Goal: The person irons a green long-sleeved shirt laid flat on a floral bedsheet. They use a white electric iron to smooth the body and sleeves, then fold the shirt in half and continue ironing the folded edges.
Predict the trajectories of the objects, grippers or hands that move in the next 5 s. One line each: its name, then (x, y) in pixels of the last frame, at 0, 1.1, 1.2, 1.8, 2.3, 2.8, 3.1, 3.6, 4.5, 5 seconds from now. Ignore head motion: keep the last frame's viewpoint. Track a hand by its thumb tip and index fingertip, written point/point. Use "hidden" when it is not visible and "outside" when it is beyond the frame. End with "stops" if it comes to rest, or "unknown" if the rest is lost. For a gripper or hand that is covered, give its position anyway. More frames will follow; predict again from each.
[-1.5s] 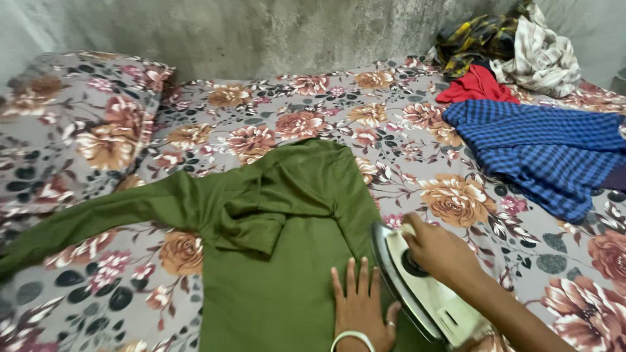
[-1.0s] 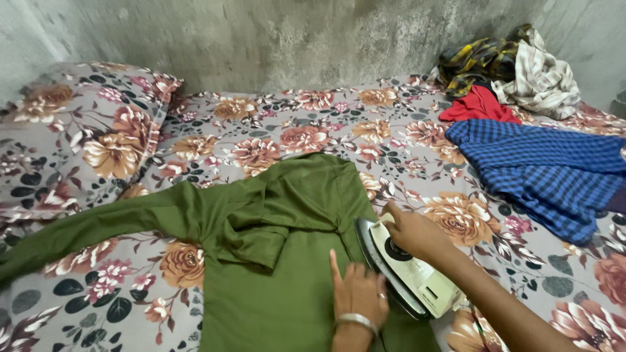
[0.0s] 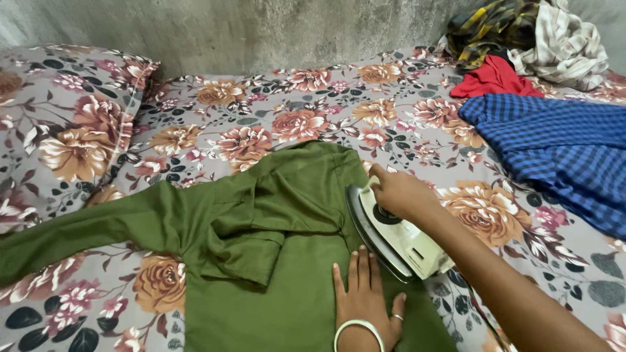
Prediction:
white electric iron: (394, 233) (427, 277) (445, 304) (450, 321) outside outside outside outside outside outside
left hand: (403, 299)/(367, 255) (416, 324)/(374, 275) (423, 344)/(378, 286) outside/(398, 335) outside outside outside outside outside outside
right hand: (375, 188)/(375, 173) (396, 229)/(393, 209) (414, 260)/(408, 240) (424, 286)/(411, 248) (431, 320)/(425, 282) outside outside/(454, 333) outside outside outside

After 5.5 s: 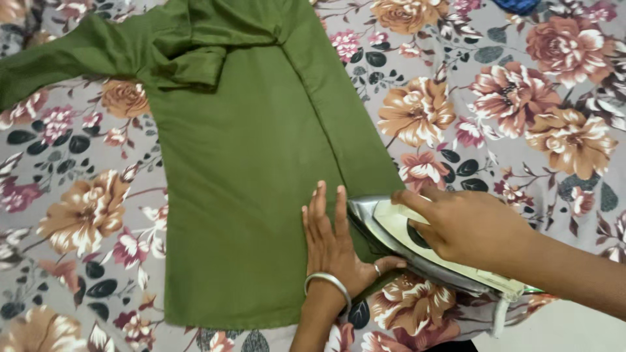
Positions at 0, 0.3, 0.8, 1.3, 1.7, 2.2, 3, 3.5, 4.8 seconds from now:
white electric iron: (430, 244) (400, 229) (441, 221) (388, 127) (382, 124) (505, 59) (529, 62) (528, 89) (528, 89)
green long-sleeved shirt: (246, 125) (246, 125) (246, 125) (246, 125) (246, 125) (246, 125) (246, 125) (246, 125) (245, 102)
left hand: (404, 264)/(334, 188) (394, 251)/(330, 189) (380, 233)/(338, 183) (386, 209)/(354, 161) (385, 208)/(351, 160) (399, 173)/(398, 162) (543, 130)/(513, 90) (444, 110)/(420, 77) (170, 95)/(154, 98)
right hand: (418, 229)/(396, 194) (383, 204)/(365, 173) (413, 187)/(410, 152) (374, 102)/(377, 80) (366, 108)/(361, 81) (495, 92)/(529, 74) (494, 108)/(518, 96) (403, 93)/(424, 72) (175, 100)/(174, 81)

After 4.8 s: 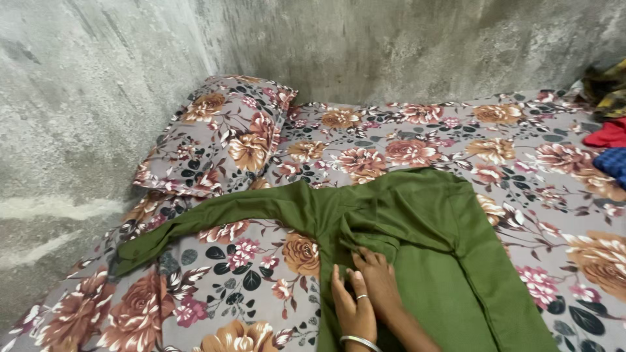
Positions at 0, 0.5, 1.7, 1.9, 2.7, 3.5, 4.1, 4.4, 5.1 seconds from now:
green long-sleeved shirt: (401, 284) (408, 316) outside outside outside outside outside (452, 346) (434, 287)
left hand: (357, 274)/(336, 265) (424, 300)/(395, 271) outside outside outside outside outside outside (531, 321)/(488, 266)
right hand: (351, 272)/(355, 252) outside/(421, 323) outside outside outside outside outside outside (520, 248)/(531, 252)

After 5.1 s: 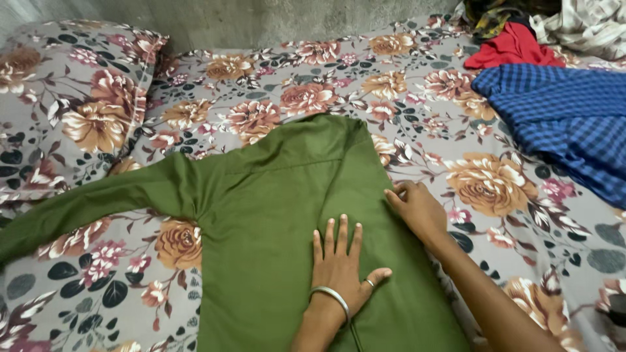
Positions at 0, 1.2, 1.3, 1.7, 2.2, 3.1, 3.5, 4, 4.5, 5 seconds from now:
white electric iron: (616, 313) (616, 313) (616, 313) (616, 313) outside (536, 289) outside (447, 335) (433, 320) (417, 313)
green long-sleeved shirt: (298, 264) outside stops
left hand: (391, 271)/(355, 224) outside outside outside outside outside outside outside outside outside
right hand: (388, 195)/(399, 196) outside outside outside outside outside outside outside/(472, 319) (428, 339)/(446, 311) (405, 336)/(429, 305)

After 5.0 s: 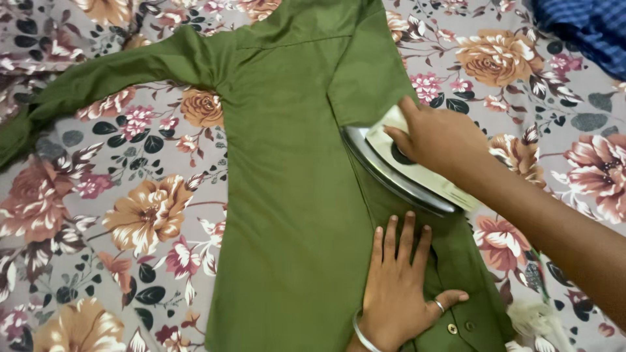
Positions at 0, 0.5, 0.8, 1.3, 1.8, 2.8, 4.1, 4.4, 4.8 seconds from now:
white electric iron: (406, 166) (416, 186) (413, 180) (418, 194) (448, 223) (417, 204) (424, 118) (419, 122) (411, 84)
left hand: (467, 296)/(420, 227) (473, 309)/(423, 228) (468, 307)/(426, 232) (465, 310)/(446, 255) (462, 321)/(442, 278) (450, 303)/(444, 274) (463, 258)/(418, 189) (408, 154)/(377, 117) (398, 134)/(363, 102)
right hand: (388, 130)/(410, 111) (403, 163)/(421, 139) (398, 156)/(406, 125) (402, 167)/(420, 143) (436, 197)/(449, 169) (397, 170)/(411, 147) (412, 70)/(434, 61) (404, 81)/(419, 68) (394, 42)/(410, 27)

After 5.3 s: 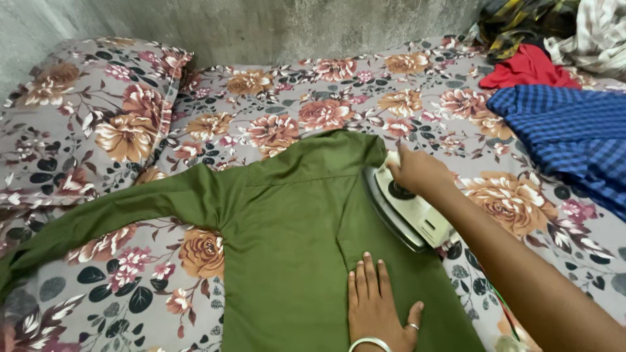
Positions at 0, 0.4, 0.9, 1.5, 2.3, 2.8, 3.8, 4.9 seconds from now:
white electric iron: (406, 203) (407, 191) (431, 229) (405, 239) (414, 238) (428, 262) (407, 250) (435, 311)
left hand: (420, 305)/(375, 260) (419, 304)/(374, 259) (418, 303)/(372, 259) (419, 305)/(360, 261) (423, 304)/(365, 261) (425, 313)/(365, 268) (443, 341)/(391, 279) outside
right hand: (389, 166)/(404, 155) (393, 151)/(408, 140) (412, 192)/(419, 172) (377, 207)/(386, 187) (389, 197)/(399, 177) (406, 230)/(405, 195) (382, 216)/(389, 194) (409, 285)/(406, 245)

